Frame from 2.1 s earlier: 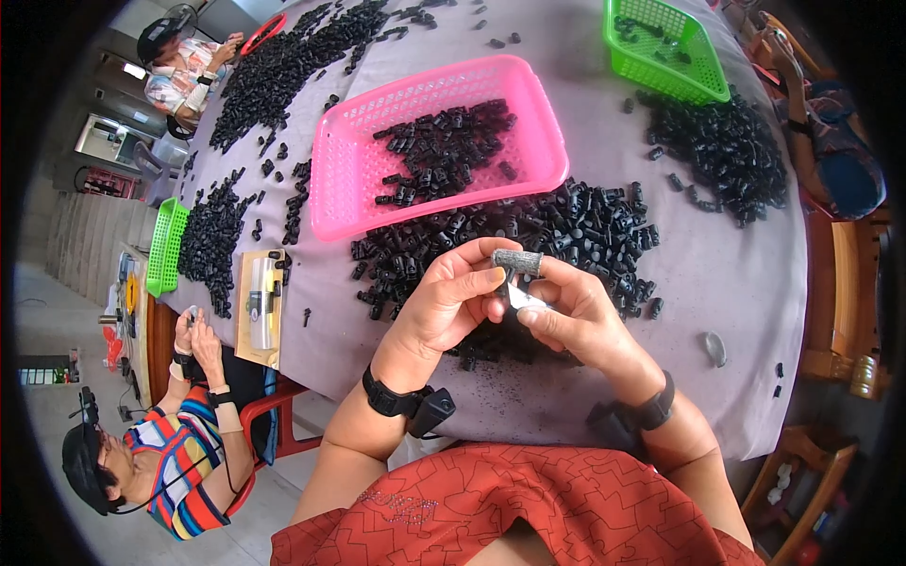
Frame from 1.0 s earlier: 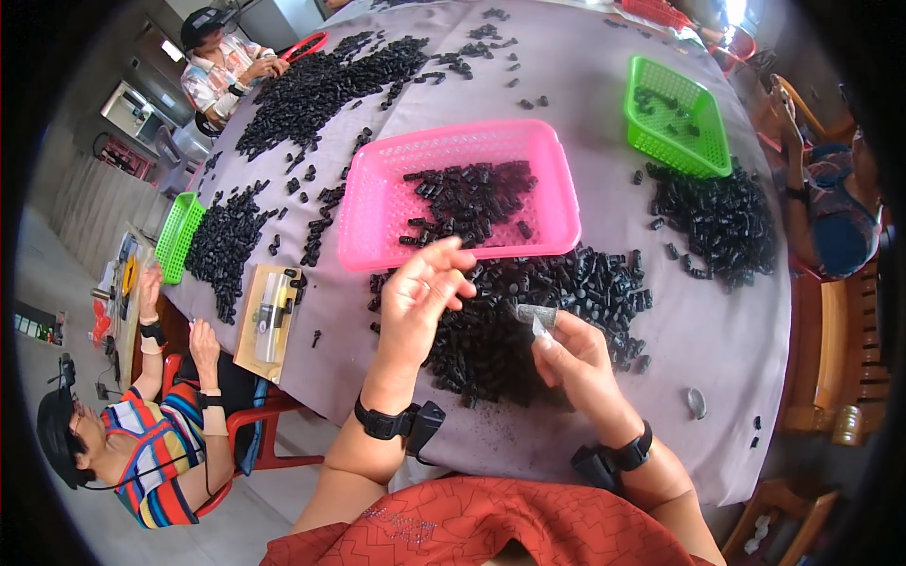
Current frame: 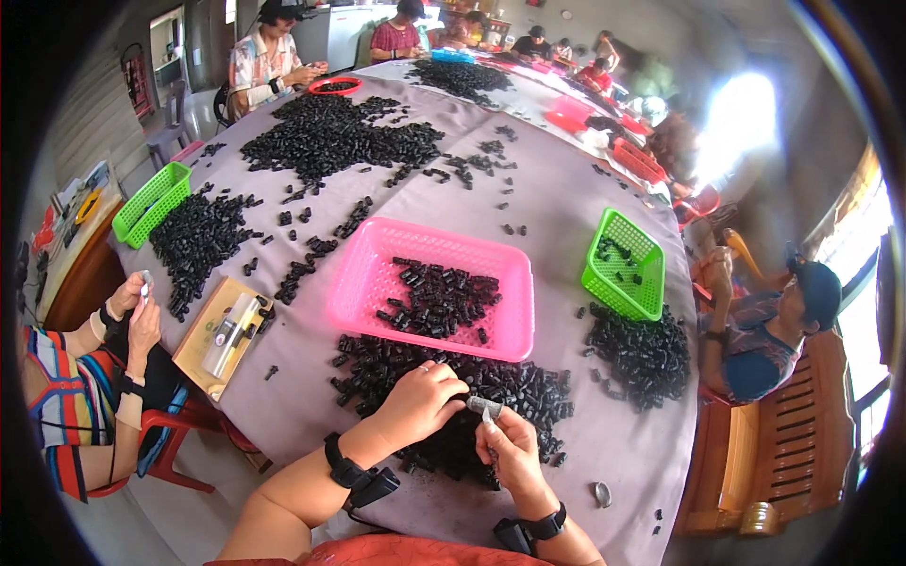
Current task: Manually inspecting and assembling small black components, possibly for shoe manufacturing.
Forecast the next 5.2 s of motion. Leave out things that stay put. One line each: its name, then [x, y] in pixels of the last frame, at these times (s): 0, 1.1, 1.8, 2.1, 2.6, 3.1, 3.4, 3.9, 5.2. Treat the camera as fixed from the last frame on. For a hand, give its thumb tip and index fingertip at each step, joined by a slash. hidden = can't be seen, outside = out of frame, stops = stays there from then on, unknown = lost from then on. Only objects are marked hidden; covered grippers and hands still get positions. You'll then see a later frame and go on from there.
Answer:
left hand: [460, 406]/[464, 391] outside [540, 473]/[530, 478] unknown

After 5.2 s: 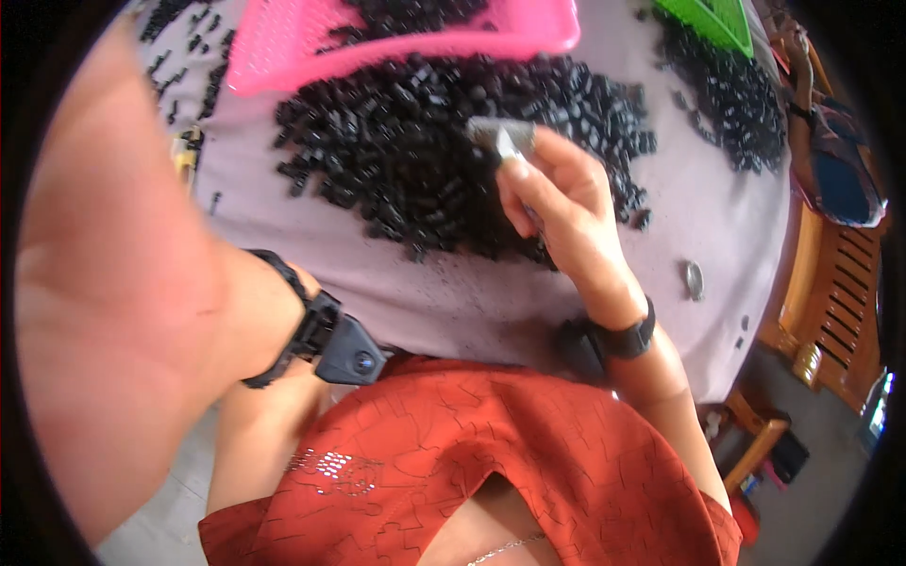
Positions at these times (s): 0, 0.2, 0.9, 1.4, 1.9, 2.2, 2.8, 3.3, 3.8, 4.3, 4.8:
small trimming knife: [508, 150] [542, 142] [541, 129] [538, 140] [517, 161] [525, 156] [530, 149] [542, 138] [528, 142] [515, 162] [515, 162]
small black plastic part: hidden hidden [476, 92] [490, 100] [504, 129] [503, 130] [506, 125] [493, 103] [481, 100] [495, 129] [492, 132]
left hand: [286, 71]/[361, 30] outside [477, 103]/[477, 79] [484, 96]/[507, 78] [497, 104]/[514, 80] [495, 105]/[523, 81] [495, 109]/[520, 84] [470, 86]/[494, 74] [463, 82]/[485, 70] [493, 105]/[501, 76] [489, 104]/[510, 84]
right hand: [503, 160]/[482, 149] [538, 150]/[514, 126] [540, 141]/[525, 119] [541, 148]/[529, 99] [526, 172]/[502, 103] [530, 168]/[505, 97] [533, 153]/[506, 109] [541, 140]/[518, 118] [527, 151]/[507, 112] [520, 174]/[502, 105] [515, 174]/[499, 109]

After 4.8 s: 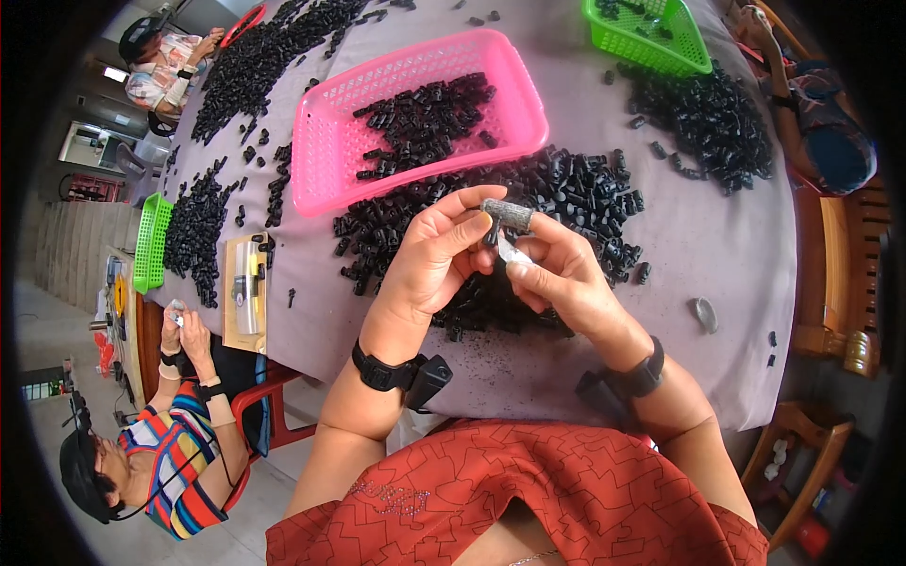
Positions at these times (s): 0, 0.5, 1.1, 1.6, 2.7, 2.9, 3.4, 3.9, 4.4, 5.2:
small trimming knife: [511, 253] [511, 253] [511, 256] [513, 256] [517, 252] [511, 256] [538, 220] [548, 215] [540, 218] [540, 223]
small black plastic part: [491, 233] [493, 238] [491, 239] [492, 239] [494, 241] [493, 244] [373, 154] [346, 154] stops
left hand: [484, 214]/[501, 191] [488, 216]/[502, 191] [486, 218]/[503, 191] [487, 218]/[504, 190] [488, 221]/[510, 193] [490, 219]/[506, 190] [375, 168]/[363, 143] [486, 214]/[495, 178] [490, 217]/[495, 187] [494, 225]/[501, 197]
right hand: [510, 263]/[495, 214] [512, 259]/[493, 215] [511, 267]/[494, 221] [513, 264]/[495, 224] [516, 259]/[497, 226] [512, 265]/[493, 228] [536, 227]/[520, 209] [543, 219]/[530, 208] [539, 223]/[526, 214] [534, 227]/[522, 207]

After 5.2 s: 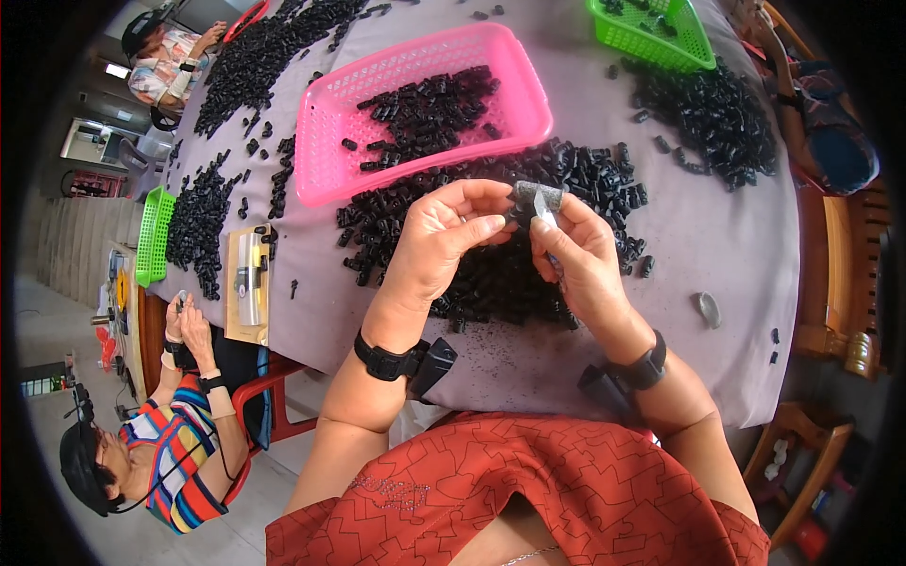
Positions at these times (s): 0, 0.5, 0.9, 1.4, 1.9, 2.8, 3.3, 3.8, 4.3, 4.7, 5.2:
small trimming knife: [544, 214] [525, 226] [510, 247] [511, 246] [509, 252] [512, 248] [516, 243] [518, 240] [519, 238] [519, 233] [523, 229]
small black plastic part: [512, 214] [511, 225] [504, 225] [507, 225] [504, 229] [502, 231] [499, 236] [498, 238] [499, 231] [398, 149] [374, 146]
left hand: [497, 216]/[504, 188] [501, 225]/[509, 186] [487, 207]/[496, 178] [491, 211]/[505, 185] [491, 212]/[505, 186] [490, 214]/[511, 191] [491, 216]/[513, 193] [492, 219]/[513, 196] [489, 209]/[501, 185] [374, 163]/[375, 142] [441, 196]/[444, 173]
right hand: [537, 218]/[526, 198] [522, 236]/[508, 198] [511, 258]/[501, 199] [512, 257]/[497, 200] [509, 264]/[495, 201] [510, 258]/[495, 205] [513, 254]/[496, 211] [515, 251]/[495, 210] [516, 248]/[497, 203] [515, 243]/[497, 212] [519, 237]/[509, 231]

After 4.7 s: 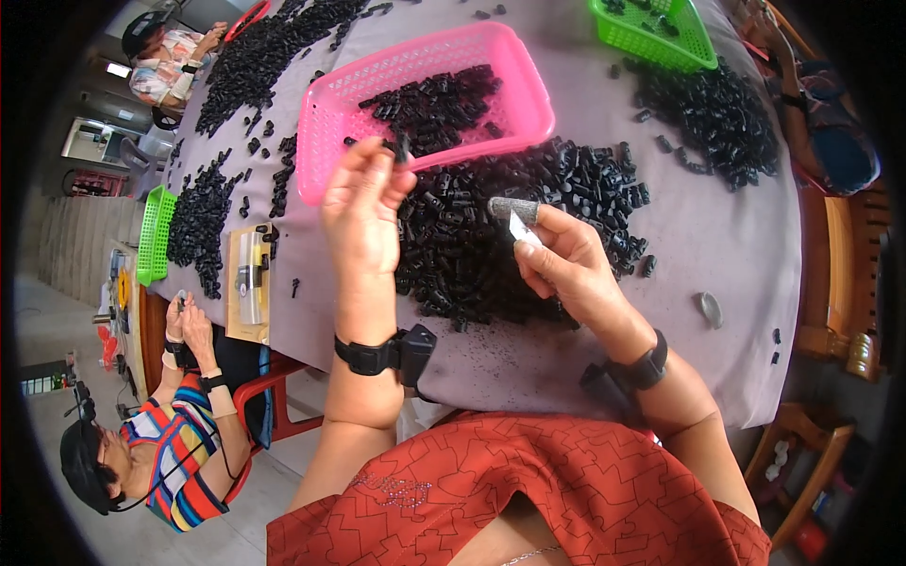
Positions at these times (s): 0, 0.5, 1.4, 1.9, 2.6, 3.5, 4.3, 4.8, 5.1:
small black plastic part: [401, 147] [378, 144] stops
small black plastic part: hidden hidden [478, 200] [485, 200] [495, 211] [497, 224] [499, 229] stops
left hand: [377, 161]/[377, 140] [444, 194]/[447, 171] [471, 202]/[470, 191] [477, 201]/[485, 192] [484, 207]/[502, 191] [493, 204]/[502, 178] [493, 207]/[510, 188] stops
right hand: [518, 242]/[500, 210] [522, 235]/[511, 230] [522, 236]/[509, 225] [528, 231]/[513, 221] [527, 231]/[516, 214] [517, 245]/[499, 203] [517, 247]/[498, 214] [517, 251]/[496, 207] [517, 251]/[495, 208]

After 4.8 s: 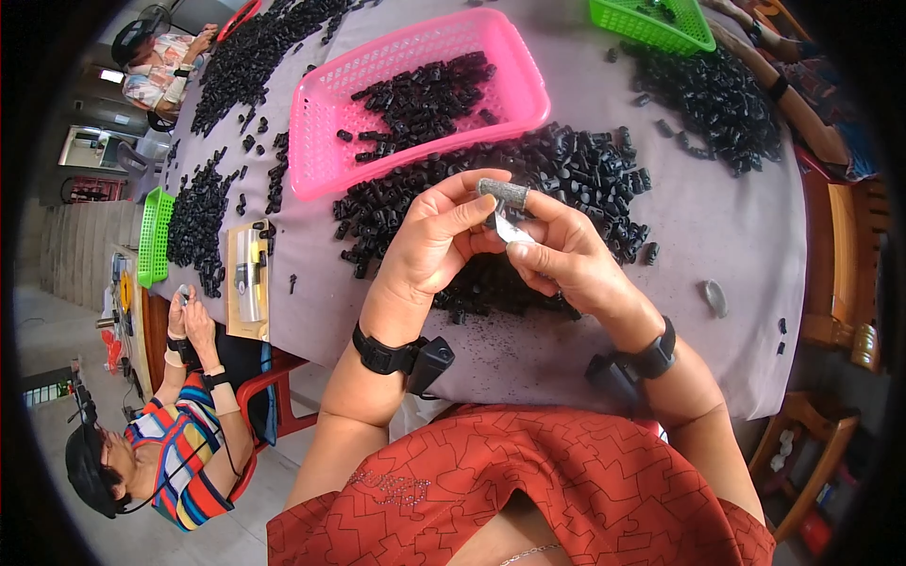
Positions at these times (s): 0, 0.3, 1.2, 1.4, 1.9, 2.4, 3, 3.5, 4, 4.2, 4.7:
small trimming knife: [511, 233] [509, 234] [519, 215] [518, 213] [519, 213] [521, 211] [520, 211] [520, 211] [509, 223] [509, 230] [511, 234]
small black plastic part: hidden hidden hidden hidden [470, 203] [473, 190] [469, 195] [477, 197] [485, 199] [492, 216] [493, 218]
left hand: [486, 195]/[502, 173] [486, 195]/[503, 175] [386, 153]/[377, 136] [438, 177]/[430, 159] [467, 218]/[472, 190] [467, 187]/[475, 170] [456, 184]/[475, 171] [466, 192]/[480, 174] [474, 189]/[484, 166] [487, 197]/[497, 171] [486, 198]/[502, 175]
right hand: [512, 241]/[490, 195] [511, 240]/[489, 196] [519, 221]/[504, 221] [518, 219]/[503, 219] [519, 220]/[505, 217] [521, 217]/[505, 215] [519, 218]/[508, 219] [520, 216]/[506, 217] [518, 227]/[498, 191] [510, 238]/[492, 195] [511, 241]/[490, 190]

